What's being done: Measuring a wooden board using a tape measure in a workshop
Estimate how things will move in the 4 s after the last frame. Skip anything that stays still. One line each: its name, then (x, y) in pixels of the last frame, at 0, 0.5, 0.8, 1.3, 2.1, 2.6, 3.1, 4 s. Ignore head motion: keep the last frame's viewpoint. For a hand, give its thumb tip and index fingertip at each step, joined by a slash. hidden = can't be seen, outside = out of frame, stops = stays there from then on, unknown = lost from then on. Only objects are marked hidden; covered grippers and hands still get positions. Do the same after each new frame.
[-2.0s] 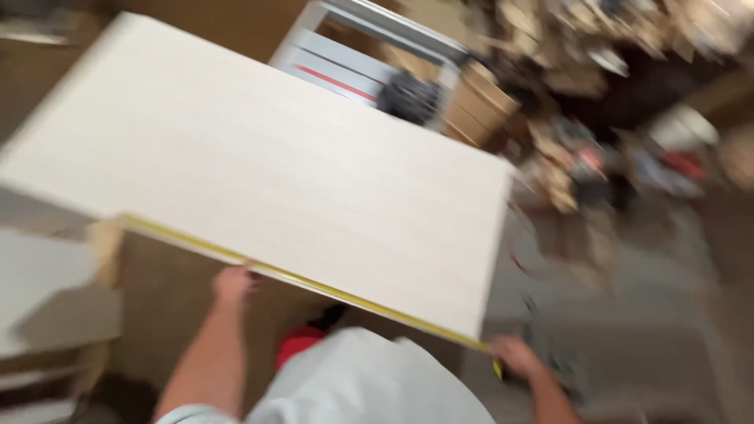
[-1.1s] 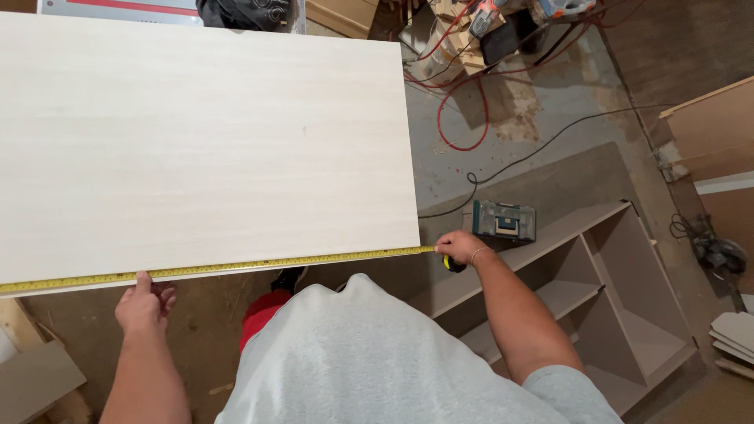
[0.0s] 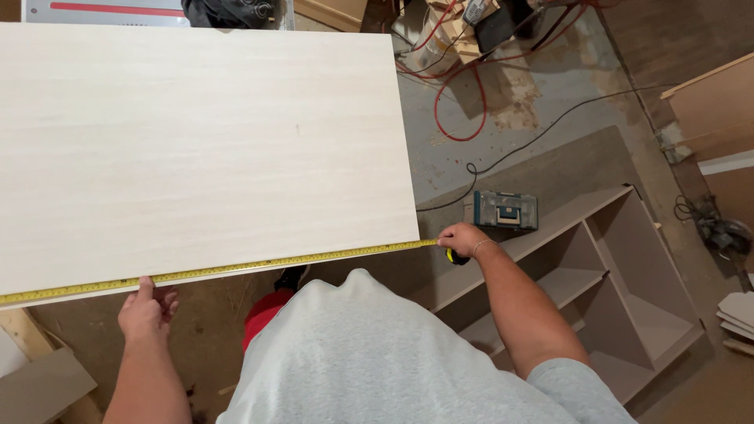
yellow and black tape measure: (456, 256) (458, 255) (457, 256) (453, 257) (441, 258) stops
left hand: (144, 278)/(149, 289) (148, 277)/(154, 288) (144, 278)/(150, 287) (141, 279)/(148, 287) (138, 281)/(151, 289) (144, 287)/(157, 289) (151, 278)/(165, 287) (132, 277)/(143, 287)
right hand: (439, 242)/(440, 246) (440, 241)/(441, 243) (438, 242)/(439, 244) (436, 242)/(438, 246) (424, 242)/(425, 245) (421, 243)/(422, 240) (430, 239)/(433, 244) (425, 241)/(426, 243)

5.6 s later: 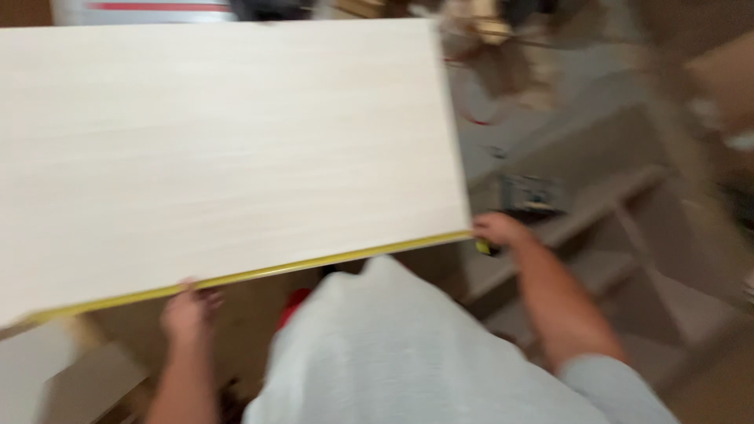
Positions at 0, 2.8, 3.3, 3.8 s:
yellow and black tape measure: (487, 245) (463, 239) (464, 239) (485, 248)

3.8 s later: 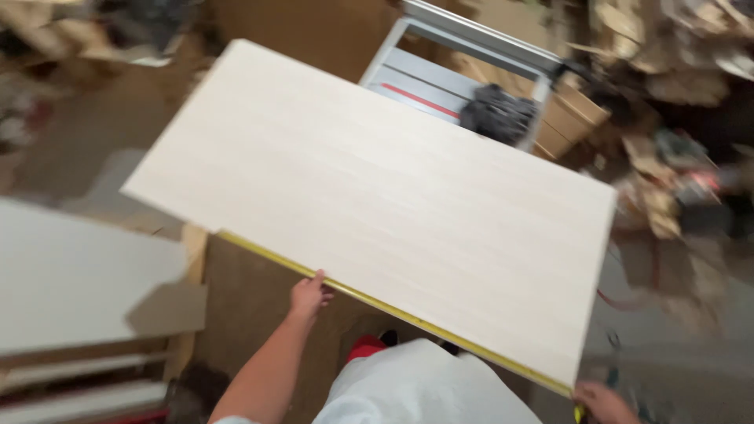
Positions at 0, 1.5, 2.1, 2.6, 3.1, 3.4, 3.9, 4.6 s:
yellow and black tape measure: (582, 413) (594, 420) stops
left hand: (322, 271)/(325, 282) (313, 263)/(310, 276) (313, 264)/(312, 275) (311, 264)/(309, 274) (312, 263)/(312, 273) (314, 263)/(312, 276) (322, 265)/(321, 281) (322, 264)/(323, 279)

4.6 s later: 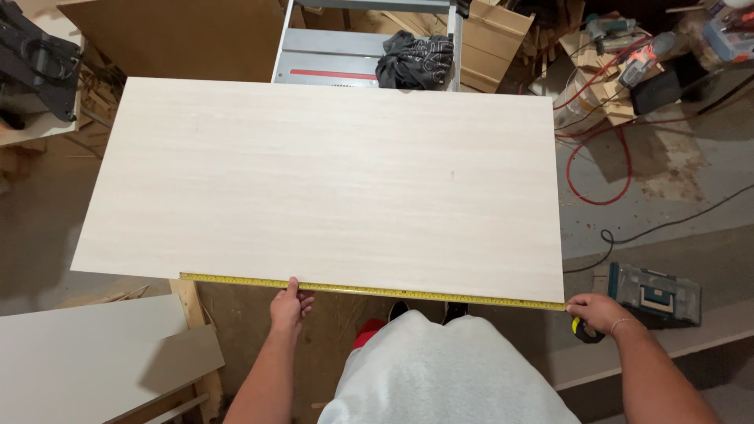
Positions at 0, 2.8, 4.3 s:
yellow and black tape measure: (586, 330) (551, 306) (467, 282)
left hand: (293, 277)/(299, 290) (294, 277)/(300, 291) (323, 311)/(311, 305)
right hand: (568, 308)/(565, 311) (554, 298)/(560, 305) (448, 264)/(442, 264)

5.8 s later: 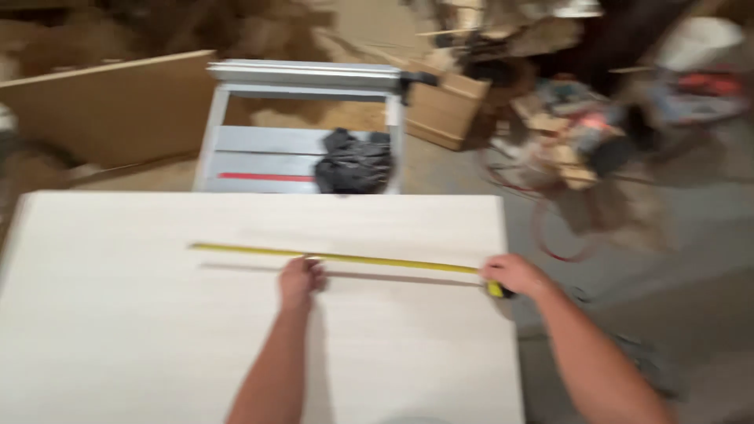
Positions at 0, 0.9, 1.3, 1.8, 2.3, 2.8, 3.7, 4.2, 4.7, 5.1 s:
yellow and black tape measure: (500, 289) (525, 262) (522, 261) (522, 265) (527, 277) (535, 304) stops
left hand: (302, 253)/(312, 254) (251, 247)/(248, 248) (248, 246)/(247, 246) (244, 250)/(252, 247) (241, 259)/(249, 261) (251, 279)/(255, 280) (249, 283)/(251, 280) (249, 282)/(252, 281) (251, 283)/(253, 281) (253, 281)/(247, 285)
right hand: (483, 270)/(482, 273) (507, 243)/(510, 250) (506, 243)/(505, 249) (507, 246)/(506, 246) (509, 261)/(508, 261) (516, 285)/(519, 292) stops

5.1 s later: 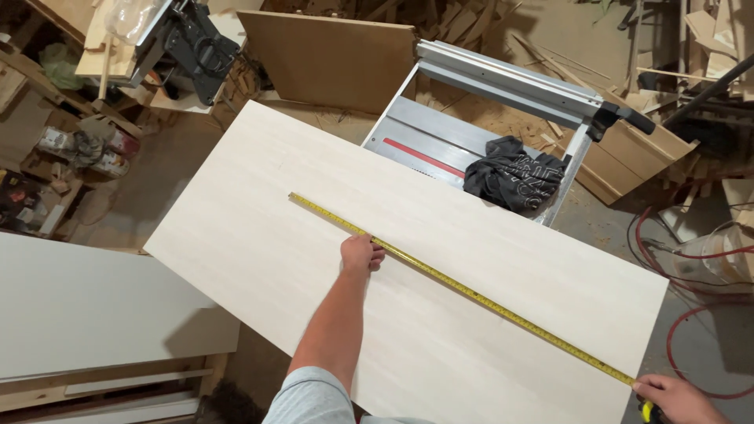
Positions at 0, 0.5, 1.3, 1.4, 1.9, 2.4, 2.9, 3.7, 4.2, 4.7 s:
yellow and black tape measure: (653, 411) (652, 412) (556, 330) (545, 313) (534, 290) (537, 280) stops
left hand: (370, 239)/(365, 240) (367, 237)/(362, 240) (327, 167)/(329, 166) (325, 167)/(327, 166) (324, 162)/(329, 164) (322, 163)/(311, 149) (327, 166)/(305, 146) stops
right hand: (633, 381)/(634, 387) (627, 382)/(626, 393) (552, 307)/(550, 319) (542, 291)/(540, 303) (531, 270)/(530, 280) (537, 262)/(539, 275) (542, 264)/(545, 279) stops

